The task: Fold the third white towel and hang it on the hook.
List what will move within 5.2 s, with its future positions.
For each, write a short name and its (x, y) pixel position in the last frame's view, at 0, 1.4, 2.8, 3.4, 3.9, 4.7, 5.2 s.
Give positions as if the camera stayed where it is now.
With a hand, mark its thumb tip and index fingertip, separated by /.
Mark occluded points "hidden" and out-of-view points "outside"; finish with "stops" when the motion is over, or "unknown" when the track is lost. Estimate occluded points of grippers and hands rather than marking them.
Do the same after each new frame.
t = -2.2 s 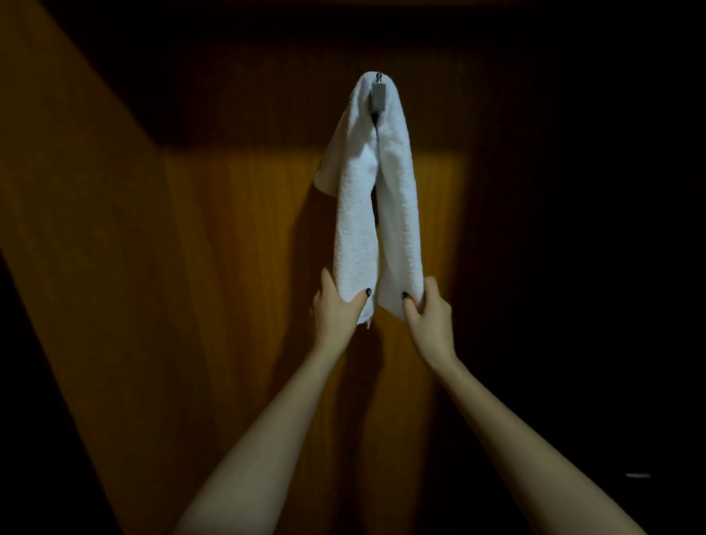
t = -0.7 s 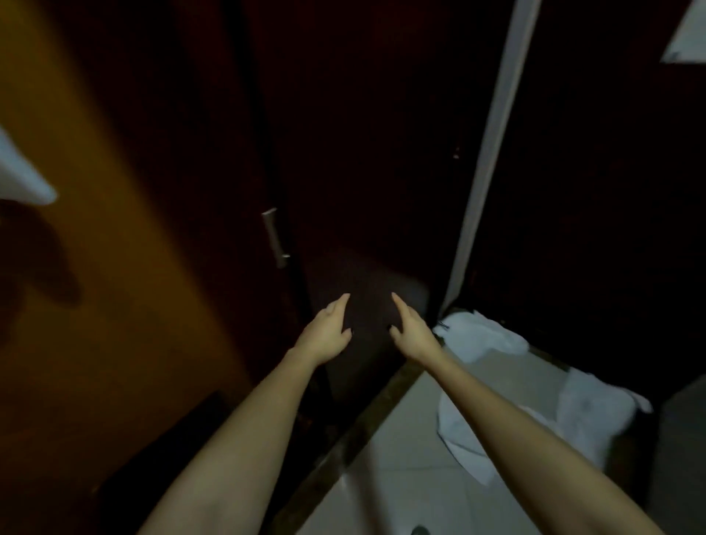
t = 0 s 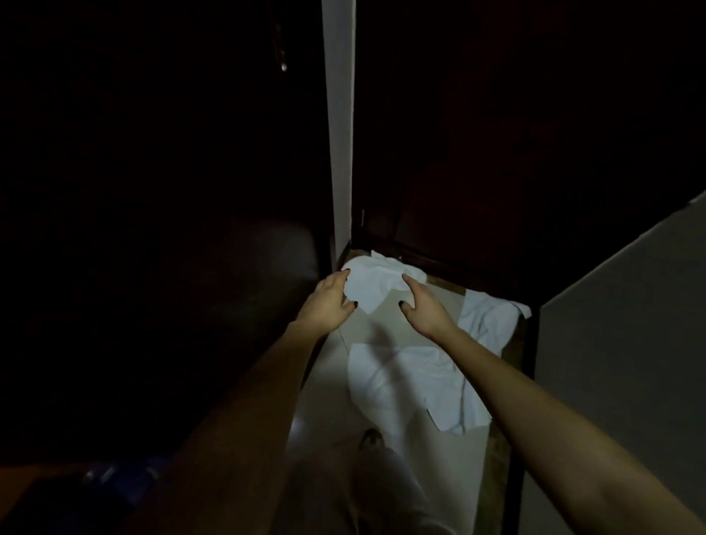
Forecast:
white hand towel: (377, 278) (372, 278) (329, 199) (158, 409) outside outside outside
left hand: (354, 301)/(345, 268) (356, 308)/(358, 299) (278, 188)/(264, 202) outside unknown
right hand: (402, 303)/(405, 275) (369, 305)/(370, 305) (370, 110)/(366, 119) (169, 202)/(190, 249) outside unknown

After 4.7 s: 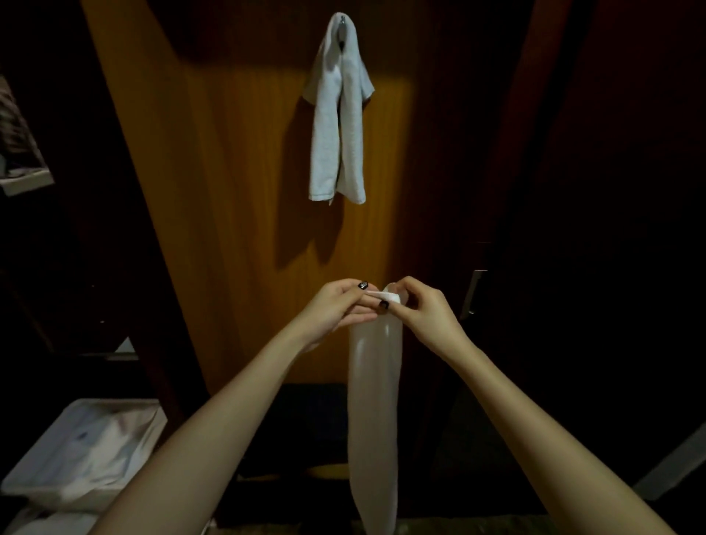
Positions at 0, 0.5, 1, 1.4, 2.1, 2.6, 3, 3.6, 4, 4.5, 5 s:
white hand towel: (375, 403) (381, 402) (389, 388) (384, 389) (382, 384) (374, 380) (382, 391) (383, 384) (375, 384) (377, 383) (366, 376)
left hand: (368, 286)/(380, 290) (352, 321)/(344, 320) (366, 317)/(361, 323) (356, 301)/(353, 300) (344, 279)/(344, 265) (409, 276)/(392, 272) (365, 294)/(346, 294) (384, 278)/(380, 288) (383, 276)/(379, 259) (371, 270)/(392, 269) (366, 281)/(357, 274)
right hand: (381, 302)/(384, 298) (412, 294)/(418, 301) (425, 296)/(431, 301) (430, 292)/(436, 298) (421, 274)/(422, 271) (411, 262)/(411, 249) (427, 271)/(429, 275) (427, 283)/(421, 274) (409, 282)/(395, 273) (389, 277)/(389, 273) (399, 272)/(400, 275)

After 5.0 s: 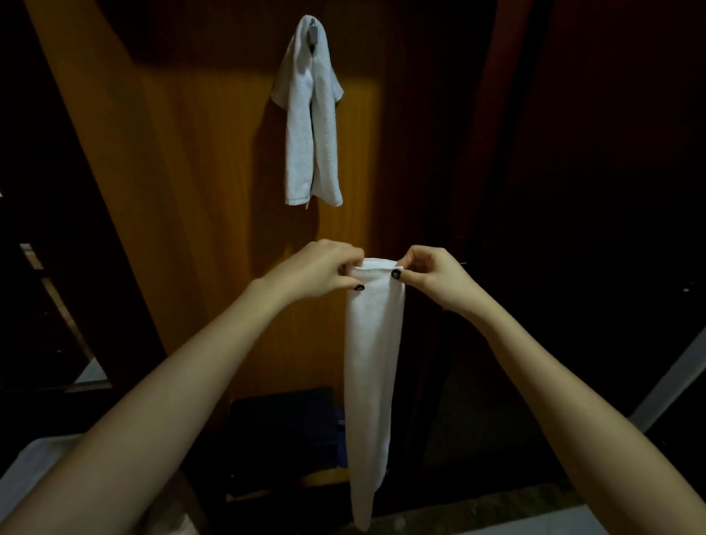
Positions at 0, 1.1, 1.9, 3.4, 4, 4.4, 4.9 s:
white hand towel: (371, 377) (368, 369) (371, 330) (402, 304) (395, 318) (392, 308) (400, 314)
left hand: (362, 282)/(353, 276) (380, 235)/(364, 234) (382, 168)/(380, 158) (386, 136)/(382, 125) (394, 150)/(393, 142) (381, 140)/(378, 134) (397, 154)/(394, 143)
right hand: (394, 271)/(396, 274) (389, 222)/(388, 233) (392, 261)/(396, 266) (390, 275)/(390, 264) (388, 297)/(381, 294) (388, 280)/(397, 292) (407, 254)/(403, 248)

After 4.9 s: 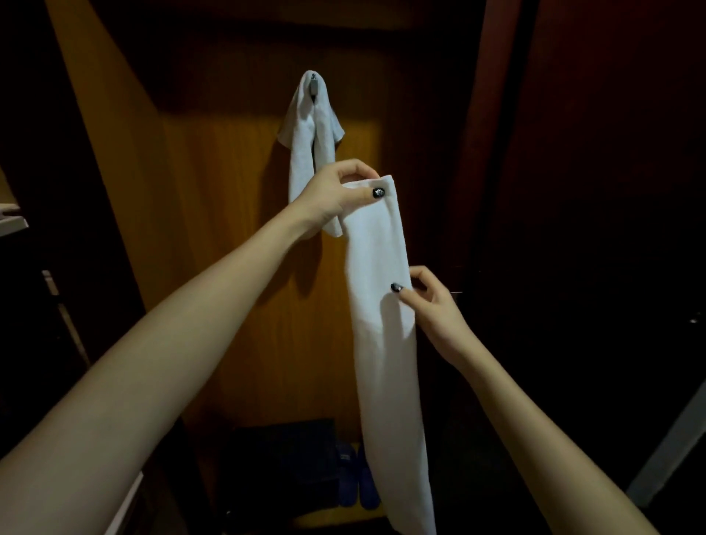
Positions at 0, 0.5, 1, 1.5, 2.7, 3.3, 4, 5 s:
white hand towel: (386, 342) (365, 361) (380, 379) (397, 389) (381, 393) (369, 388) (360, 395) (368, 320)
left hand: (383, 192)/(380, 182) (391, 231)/(389, 221) (387, 245)/(368, 261) (364, 302)/(332, 301) (334, 312)/(371, 293) (339, 295)/(359, 292) (356, 272)/(359, 281) (371, 172)/(374, 168)
right hand: (392, 283)/(389, 278) (393, 243)/(387, 236) (386, 250)/(392, 256) (421, 266)/(417, 272) (406, 276)/(409, 282) (396, 284)/(396, 291) (378, 283)/(381, 289) (374, 256)/(379, 232)

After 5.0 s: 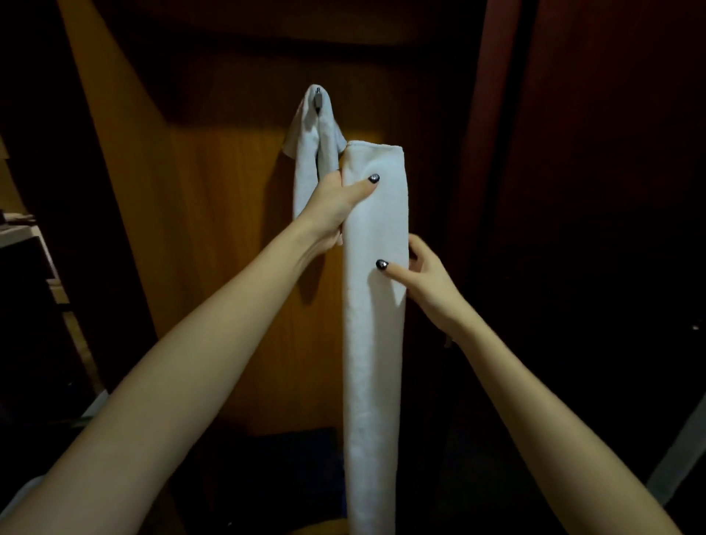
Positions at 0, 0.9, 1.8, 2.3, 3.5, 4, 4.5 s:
white hand towel: (373, 325) (417, 397) (382, 367) (392, 360) (400, 365) (399, 364) (408, 345)
left hand: (375, 181)/(378, 178) (389, 282)/(390, 277) (361, 247)/(360, 233) (371, 277)/(373, 255) (384, 280)/(386, 257) (357, 280)/(367, 275) (398, 290)/(402, 291)
right hand: (379, 263)/(383, 239) (403, 292)/(397, 290) (390, 302)/(382, 319) (390, 282)/(398, 294) (392, 274)/(385, 278) (393, 272)/(399, 280) (412, 308)/(404, 309)

